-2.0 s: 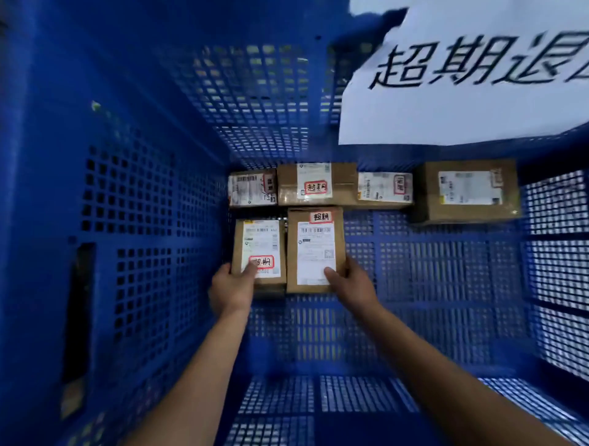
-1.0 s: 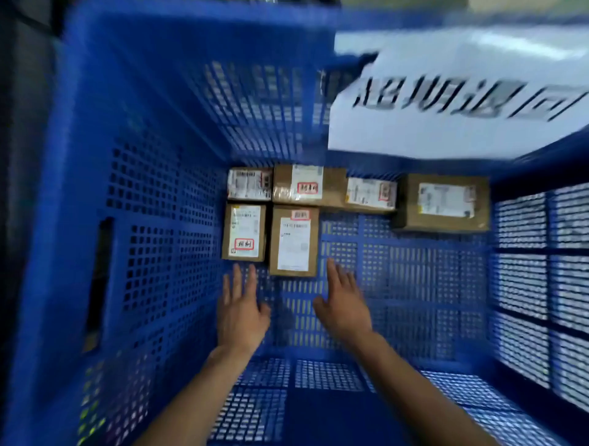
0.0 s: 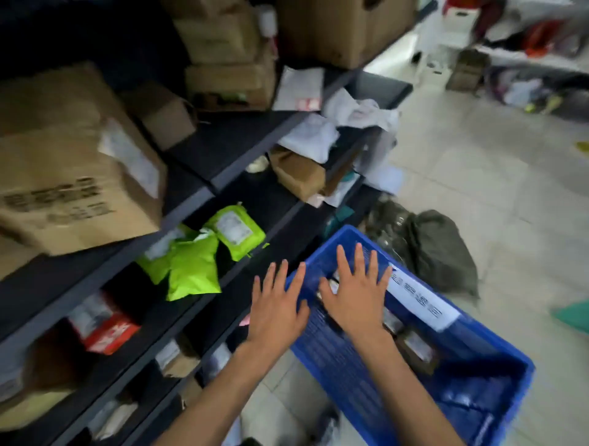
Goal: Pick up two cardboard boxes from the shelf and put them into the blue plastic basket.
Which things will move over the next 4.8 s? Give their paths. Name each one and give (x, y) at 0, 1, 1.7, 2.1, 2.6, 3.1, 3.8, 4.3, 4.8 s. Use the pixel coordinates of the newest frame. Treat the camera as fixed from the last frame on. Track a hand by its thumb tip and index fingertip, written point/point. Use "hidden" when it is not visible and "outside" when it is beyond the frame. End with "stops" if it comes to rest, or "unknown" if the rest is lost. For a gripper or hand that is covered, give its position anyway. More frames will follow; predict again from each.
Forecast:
cardboard box with scribbled label: hidden hidden hidden hidden hidden hidden outside (337, 441) (391, 383)
large taped cardboard box: hidden hidden hidden hidden hidden hidden outside outside (439, 432)

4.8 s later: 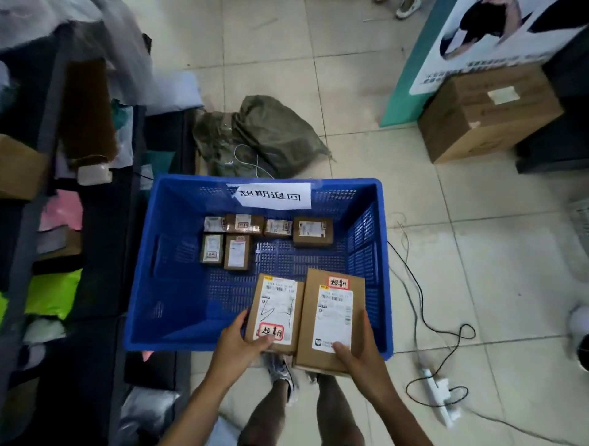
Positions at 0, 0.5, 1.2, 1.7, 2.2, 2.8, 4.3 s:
cardboard box with scribbled label: (275, 313) (268, 263) (234, 257) (248, 258) (295, 265) (282, 255) (284, 246)
large taped cardboard box: (331, 321) (300, 266) (261, 254) stops
left hand: (274, 342)/(263, 315) (268, 275)/(262, 264) (233, 268)/(228, 258) (245, 270)/(243, 257) (293, 274)/(286, 265) (276, 261)/(273, 260) (278, 266)/(284, 246)
right hand: (334, 343)/(363, 308) (300, 273)/(318, 255) (261, 263)/(274, 247) (270, 259)/(280, 246) (298, 267)/(302, 260) (288, 258)/(289, 255) (288, 250)/(292, 245)

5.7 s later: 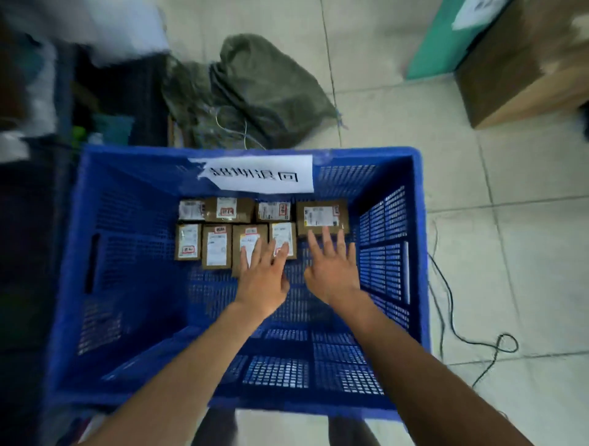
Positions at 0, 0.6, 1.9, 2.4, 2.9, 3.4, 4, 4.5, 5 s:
wide cardboard box with red sticker: hidden hidden hidden hidden hidden hidden hidden outside (316, 325)
red-orange cardboard box: hidden outside outside outside outside outside outside outside (370, 322)
left hand: (285, 274)/(284, 237) outside unknown
right hand: (307, 265)/(313, 228) outside unknown

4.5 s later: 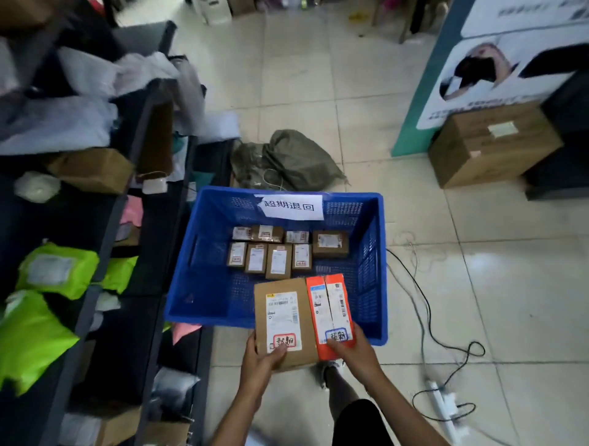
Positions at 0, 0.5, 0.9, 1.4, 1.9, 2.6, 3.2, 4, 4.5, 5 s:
wide cardboard box with red sticker: (284, 323) (319, 270) (328, 273) (325, 270) stops
red-orange cardboard box: (330, 315) (351, 282) (352, 282) (347, 271) stops
left hand: (293, 348)/(269, 332) (319, 283)/(308, 274) (325, 281)/(319, 276) (323, 280)/(316, 276) (319, 276)/(315, 272) (302, 261)/(294, 240) (165, 373)/(133, 361) outside outside outside
right hand: (325, 342)/(336, 323) (345, 289)/(358, 290) (347, 285)/(355, 286) (344, 280)/(354, 279) (344, 280)/(356, 274) (309, 263)/(318, 243) (170, 342)/(163, 306) outside outside/(97, 406) (103, 444)/(107, 421)

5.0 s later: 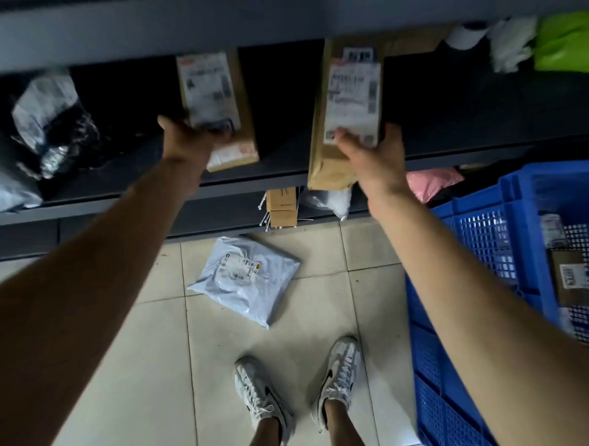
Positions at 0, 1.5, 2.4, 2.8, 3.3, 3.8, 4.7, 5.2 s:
small cardboard box with blue sticker: (217, 109) (585, 421) (507, 370) (490, 359) (503, 355) (515, 361) stops
long cardboard box with blue sticker: (348, 110) outside outside outside outside outside (498, 426) outside
left hand: (231, 135)/(199, 117) (587, 435)/(572, 389) (506, 363)/(502, 354) (489, 351)/(487, 341) (501, 354)/(506, 338) outside/(543, 433) (488, 397)/(503, 389) outside
right hand: (334, 135)/(358, 126) outside outside outside outside (525, 431)/(508, 435) (479, 434)/(500, 442) outside

